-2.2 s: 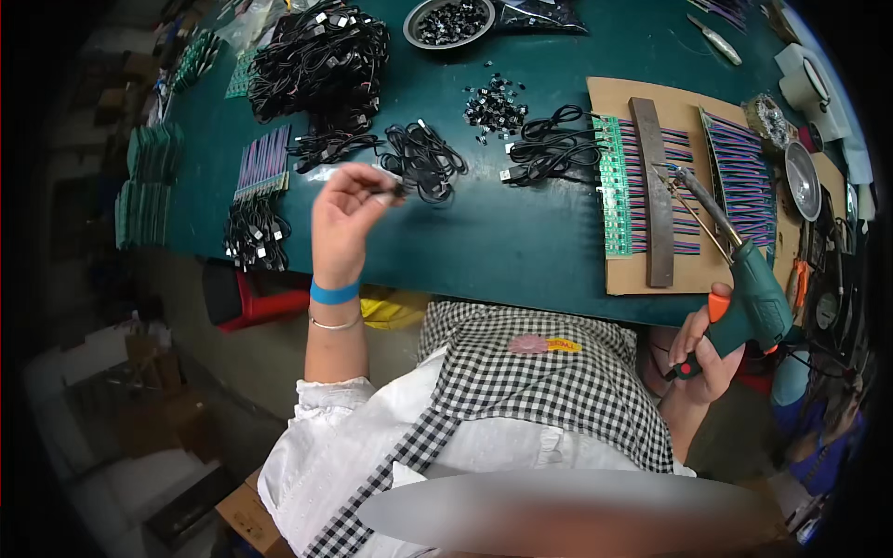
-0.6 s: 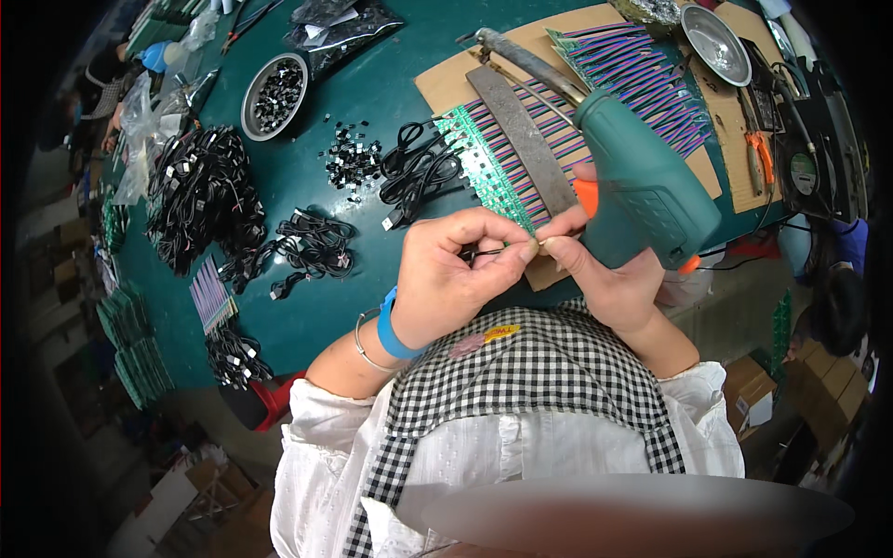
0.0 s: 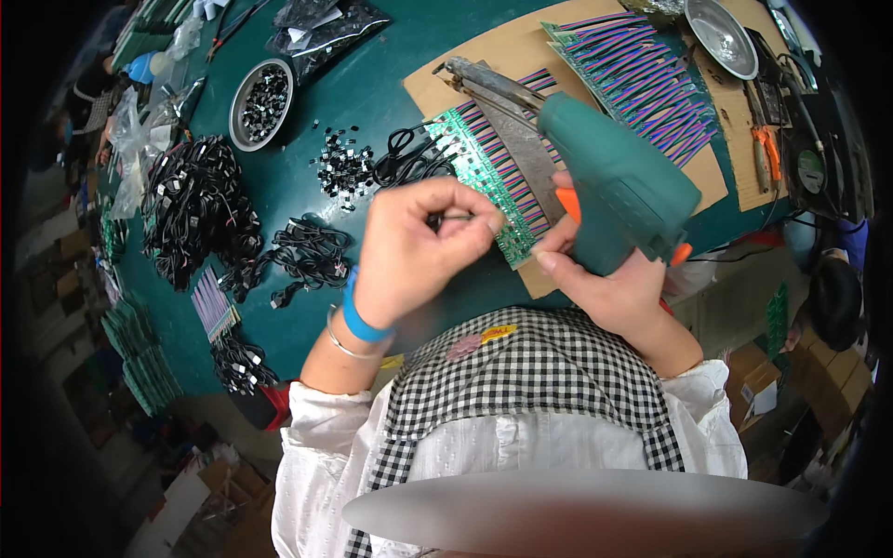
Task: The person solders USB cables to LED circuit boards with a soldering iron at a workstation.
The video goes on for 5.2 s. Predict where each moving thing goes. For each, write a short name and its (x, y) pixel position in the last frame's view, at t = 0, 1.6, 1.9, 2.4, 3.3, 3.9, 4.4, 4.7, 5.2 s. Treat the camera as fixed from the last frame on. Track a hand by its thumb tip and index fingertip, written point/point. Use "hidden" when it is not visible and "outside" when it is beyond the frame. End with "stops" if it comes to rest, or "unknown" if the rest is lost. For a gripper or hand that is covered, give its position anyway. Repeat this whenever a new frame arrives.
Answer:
green soldering gun: (593, 156) (645, 197) (642, 203) (631, 210) (651, 198) (680, 197) (674, 199) (674, 200) (588, 164)
coiled black USB cable: (438, 220) (419, 161) (419, 162) (417, 180) (421, 178) (420, 200) stops
coiled black USB cable: hidden hidden hidden hidden hidden hidden hidden (294, 237) (470, 247)
left hand: (494, 224)/(492, 220) (440, 168)/(434, 167) (441, 168)/(434, 166) (448, 175)/(438, 176) (450, 168)/(441, 169) (377, 248)/(357, 210) (321, 247)/(327, 226) (302, 250)/(300, 225) (474, 260)/(469, 253)
right hand: (547, 262)/(560, 182) (618, 278)/(622, 223) (621, 287)/(632, 213) (617, 290)/(622, 227) (629, 283)/(633, 212) (649, 282)/(646, 211) (647, 287)/(647, 213) (648, 284)/(646, 207) (538, 274)/(551, 199)

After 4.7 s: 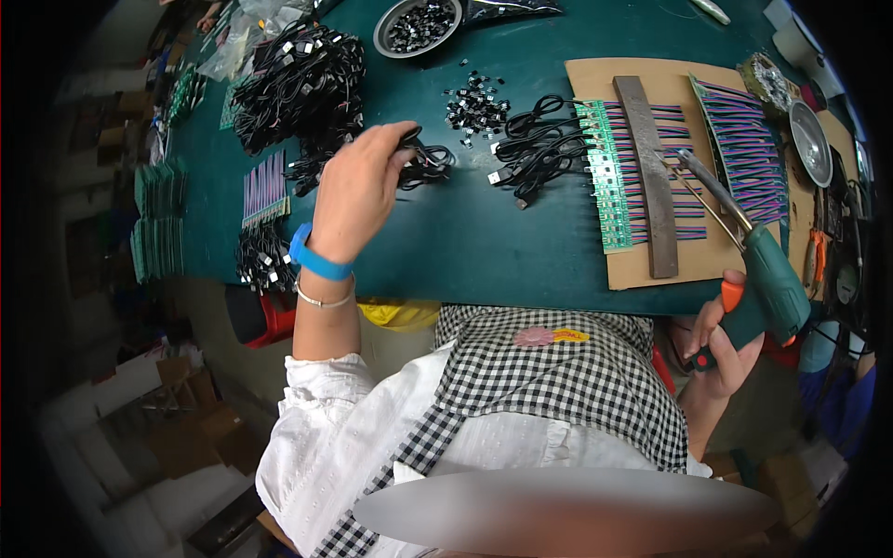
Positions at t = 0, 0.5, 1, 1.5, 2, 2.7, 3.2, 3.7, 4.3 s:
green soldering gun: (762, 265) (715, 202) (752, 221) (769, 207) (751, 207) (723, 221) (726, 202) (760, 260) (730, 270)
coiled black USB cable: (407, 142) (589, 227) (615, 256) (616, 260) (615, 257) (597, 252) (599, 242) (578, 159) (585, 163)
left hand: (407, 159)/(419, 134) (591, 239)/(586, 232) (655, 281)/(651, 271) (651, 257)/(657, 248) (653, 270)/(658, 259) (637, 267)/(640, 262) (641, 251)/(639, 247) (608, 161)/(592, 160) (603, 161)/(592, 159)
right hand: (720, 328)/(734, 264) (640, 277)/(678, 216) (664, 260)/(711, 206) (696, 261)/(730, 202) (679, 262)/(708, 215) (657, 281)/(688, 219) (658, 271)/(696, 207) (726, 319)/(736, 264) (699, 326)/(711, 291)

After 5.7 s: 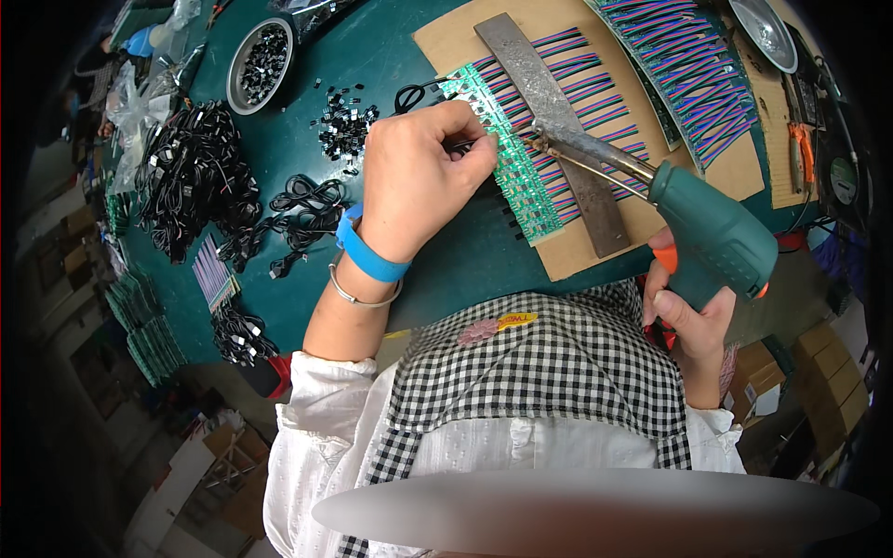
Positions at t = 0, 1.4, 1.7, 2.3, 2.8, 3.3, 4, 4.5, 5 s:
green soldering gun: (691, 212) (744, 200) (735, 204) (736, 203) (737, 207) (737, 196) (650, 148) (681, 165) (706, 141)
coiled black USB cable: (459, 148) (449, 176) stops
coiled black USB cable: hidden hidden hidden hidden hidden (315, 223) (472, 225) (524, 256) (507, 249)
left hand: (489, 137)/(473, 138) (386, 207)/(373, 200) (327, 194)/(323, 175) (377, 199)/(386, 176) (461, 152)/(479, 139) (322, 217)/(311, 202) (489, 239)/(480, 218) (577, 266)/(570, 242) (560, 248)/(545, 245)
right hand: (660, 294)/(672, 224) (699, 287)/(703, 207) (687, 294)/(692, 212) (690, 293)/(694, 210) (691, 298)/(694, 215) (693, 290)/(695, 201) (567, 255)/(599, 166) (574, 249)/(619, 171) (605, 241)/(646, 147)

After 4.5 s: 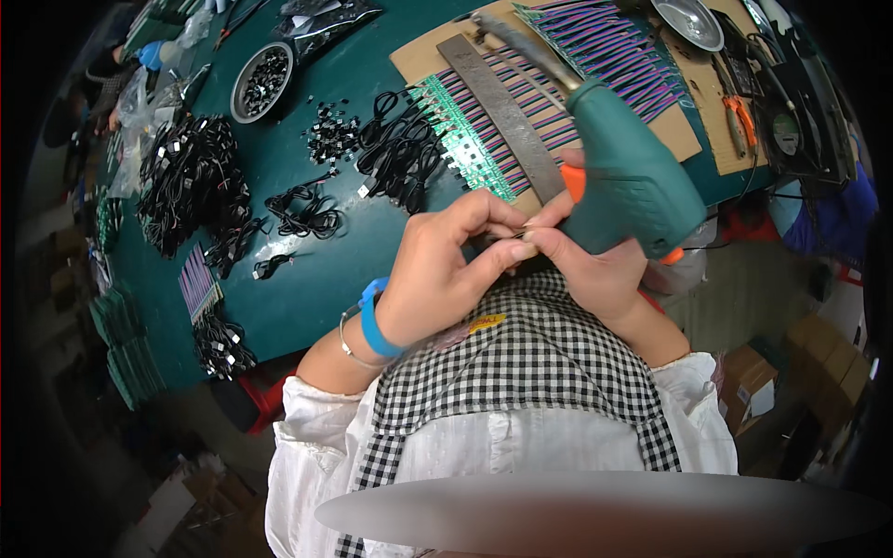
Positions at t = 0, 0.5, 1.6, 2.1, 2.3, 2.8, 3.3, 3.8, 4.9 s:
green soldering gun: (614, 145) (632, 119) (585, 124) (587, 128) (622, 145) (653, 198) (628, 195) (653, 185) (642, 201)
coiled black USB cable: (477, 246) (461, 240) (449, 224) (452, 226) (418, 175) (428, 143) (431, 150) (430, 151) (443, 172)
left hand: (529, 252)/(520, 231) (511, 237)/(497, 235) (506, 221)/(498, 220) (507, 221)/(501, 220) (468, 170)/(459, 179) (451, 146)/(443, 149) (452, 149)/(446, 152) (451, 148)/(445, 152) (464, 152)/(452, 158)
right hand: (525, 237)/(556, 157) (550, 221)/(581, 136) (528, 221)/(550, 145) (534, 231)/(550, 151) (559, 237)/(576, 159) (625, 270)/(630, 212) (606, 266)/(614, 223) (630, 258)/(632, 205) (621, 280)/(624, 224)

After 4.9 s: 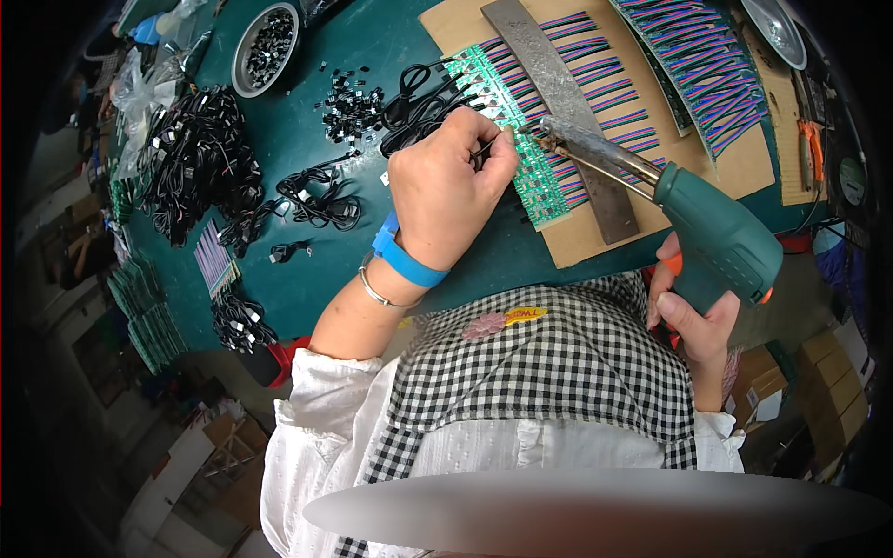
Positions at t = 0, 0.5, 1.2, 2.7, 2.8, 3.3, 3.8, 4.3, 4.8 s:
green soldering gun: (695, 213) (720, 209) (733, 208) (671, 122) (677, 127) (680, 136) (725, 170) (720, 221) (704, 220)
coiled black USB cable: (480, 155) (483, 158) (441, 165) (464, 187) (464, 187) (464, 187) hidden hidden hidden
coiled black USB cable: hidden hidden hidden (560, 232) (549, 242) (569, 260) (484, 205) (472, 132) (444, 191)
left hand: (504, 132)/(490, 139) (506, 136)/(491, 143) (467, 157)/(450, 142) (553, 235)/(555, 230) (555, 242)/(561, 231) (564, 257)/(573, 252) (529, 188)/(524, 183) (505, 129)/(493, 124) (506, 131)/(499, 123)
right hand: (661, 296)/(671, 234) (673, 290)/(684, 230) (689, 295)/(693, 214) (577, 242)/(609, 141) (589, 237)/(629, 145) (597, 251)/(623, 162) (611, 233)/(665, 159) (676, 293)/(688, 221) (670, 297)/(682, 226)

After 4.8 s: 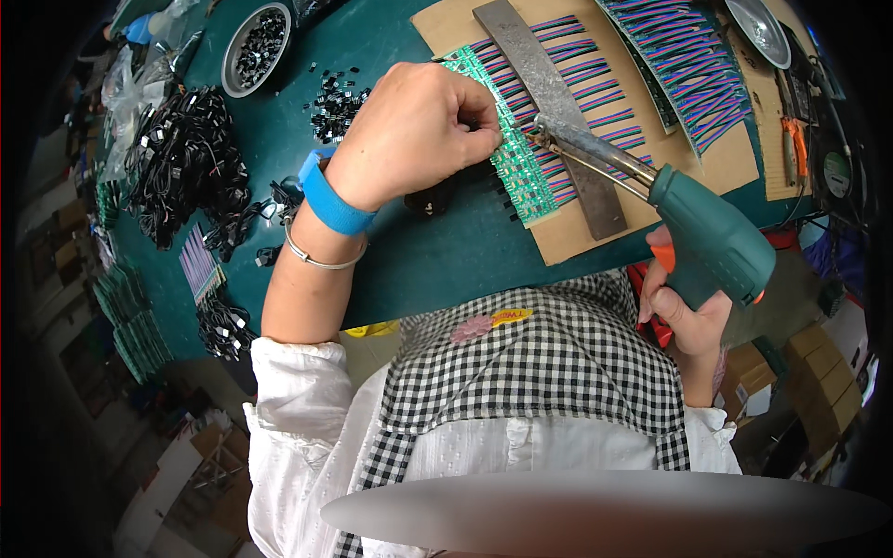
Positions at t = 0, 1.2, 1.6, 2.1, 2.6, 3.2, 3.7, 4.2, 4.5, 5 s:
green soldering gun: (689, 215) (680, 212) (689, 206) (705, 201) (709, 204) (716, 208) (693, 214) (670, 212) (696, 208) (724, 199)
right hand: (658, 292)/(667, 223) (645, 289)/(662, 223) (653, 281)/(663, 237) (674, 278)/(674, 217) (677, 281)/(678, 220) (682, 285)/(686, 223) (660, 294)/(673, 226) (638, 291)/(654, 230) (652, 287)/(667, 221) (684, 283)/(684, 211)

